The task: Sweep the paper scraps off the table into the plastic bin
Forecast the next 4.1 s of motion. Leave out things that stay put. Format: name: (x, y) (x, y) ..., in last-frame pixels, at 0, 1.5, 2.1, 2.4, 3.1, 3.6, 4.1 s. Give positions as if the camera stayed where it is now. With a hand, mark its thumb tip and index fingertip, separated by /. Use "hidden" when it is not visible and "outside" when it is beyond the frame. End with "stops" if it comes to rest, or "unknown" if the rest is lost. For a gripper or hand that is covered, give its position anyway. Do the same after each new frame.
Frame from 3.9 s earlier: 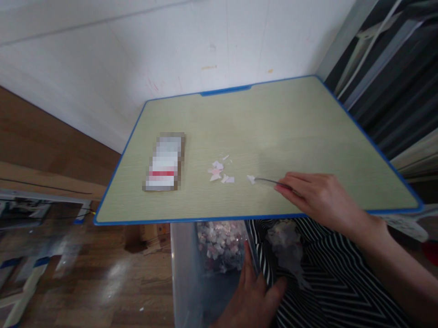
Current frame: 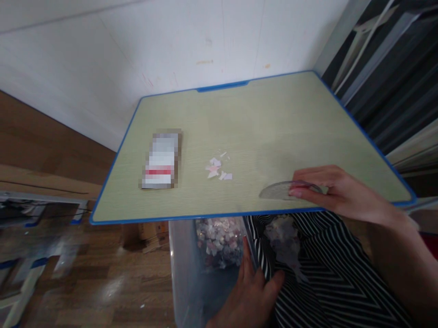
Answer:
clear plastic protractor: (279, 190) (237, 207) (256, 169) (235, 171) (297, 194) (286, 181) (300, 205)
right hand: (288, 192)/(301, 204) (241, 207)/(256, 214) (257, 169)/(268, 179) (240, 174)/(246, 181) (307, 194)/(321, 208) (295, 181)/(295, 188) (314, 205)/(317, 212)

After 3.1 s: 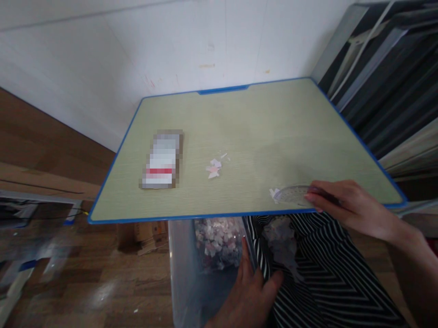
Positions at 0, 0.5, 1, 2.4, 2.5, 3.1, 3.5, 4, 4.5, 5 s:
clear plastic protractor: (296, 195) (285, 183) (298, 206) (229, 171) (229, 158) (226, 166) (227, 169) (230, 165) (229, 174) (232, 180)
left hand: (270, 293)/(282, 274) (267, 297)/(282, 271) (267, 298)/(282, 273) (267, 285)/(269, 249) (272, 284)/(272, 249) (272, 283)/(273, 252) (266, 284)/(278, 257) (265, 289)/(279, 269) (265, 284)/(280, 271) (268, 289)/(281, 270)
right hand: (306, 196)/(319, 209) (294, 183)/(294, 190) (312, 206)/(315, 213) (232, 167)/(239, 175) (234, 159)/(238, 168) (230, 166)/(234, 174) (233, 166)/(237, 175) (234, 166)/(238, 174) (235, 173)/(241, 180) (236, 179)/(243, 186)

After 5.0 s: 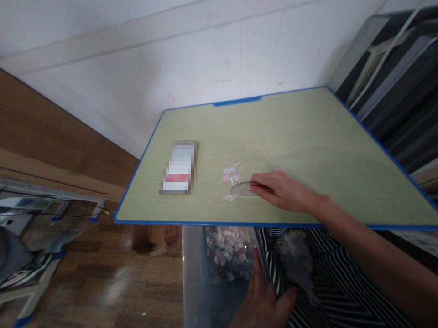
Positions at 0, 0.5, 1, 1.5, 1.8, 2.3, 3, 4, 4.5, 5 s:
clear plastic protractor: (244, 189) (282, 190) (317, 200) (283, 183) (249, 173) (253, 173) (244, 182) (249, 178) (231, 188) (255, 179)
right hand: (248, 188)/(255, 195) (283, 187)/(299, 194) (316, 194)/(337, 202) (287, 181)/(303, 191) (252, 173)/(257, 180) (257, 174)/(265, 181) (249, 180)/(256, 187) (253, 177)/(260, 186) (236, 188)/(237, 192) (262, 176)/(275, 187)

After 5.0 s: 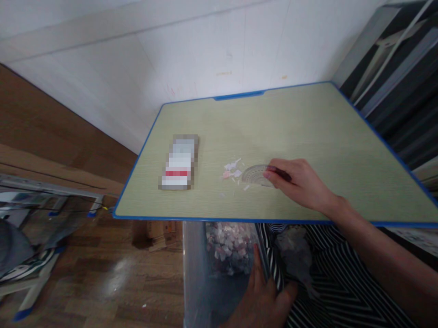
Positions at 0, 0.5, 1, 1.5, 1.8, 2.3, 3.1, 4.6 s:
clear plastic protractor: (257, 175) (248, 174) (269, 183) (275, 179) (272, 181) (260, 172) (256, 184) (254, 174)
right hand: (265, 172)/(278, 183) (254, 174)/(262, 182) (270, 179)/(288, 188) (279, 176)/(300, 186) (275, 178)/(294, 187) (269, 171)/(283, 182) (265, 180)/(277, 190) (260, 173)/(268, 181)

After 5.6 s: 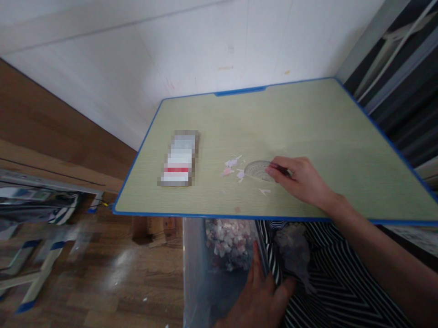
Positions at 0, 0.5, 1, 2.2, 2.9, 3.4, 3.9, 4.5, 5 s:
clear plastic protractor: (259, 170) (264, 173) (264, 178) (266, 168) (268, 157) (263, 151) (264, 148) (258, 165) (268, 171)
white and pink paper scraps: (233, 169) (236, 171) (238, 175) (244, 176) (245, 176) (245, 176) (245, 176) (250, 179) (261, 189)
right hand: (267, 169)/(276, 178) (272, 170)/(285, 180) (272, 172)/(286, 183) (273, 165)/(282, 176) (278, 159)/(273, 166) (268, 152)/(267, 160) (269, 148)/(266, 156) (264, 167)/(259, 171) (278, 171)/(270, 175)

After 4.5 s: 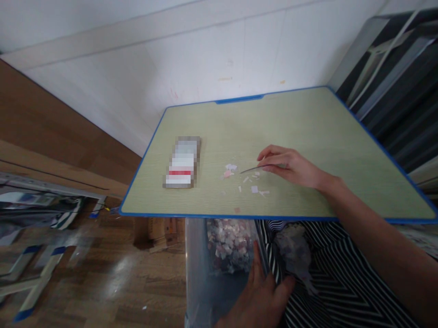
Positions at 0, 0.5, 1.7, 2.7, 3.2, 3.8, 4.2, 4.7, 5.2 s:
clear plastic protractor: (256, 168) (265, 173) (299, 195) (290, 183) (298, 198) (292, 187) (302, 198) (285, 203) (311, 200)
white and pink paper scraps: (248, 180) (259, 190) (284, 205) (276, 200) (278, 208) (278, 208) (279, 208) (278, 209) (231, 170)
left hand: (283, 299)/(293, 281) (283, 301)/(294, 279) (271, 300)/(289, 279) (271, 300)/(290, 279) (269, 300)/(291, 280) (272, 303)/(293, 282) stops
right hand: (262, 169)/(257, 173) (274, 173)/(267, 177) (306, 192)/(305, 200) (303, 182)/(295, 188) (308, 195)/(306, 202) (304, 188)/(297, 191) (313, 193)/(310, 201) (301, 203)/(290, 205) (329, 200)/(320, 203)

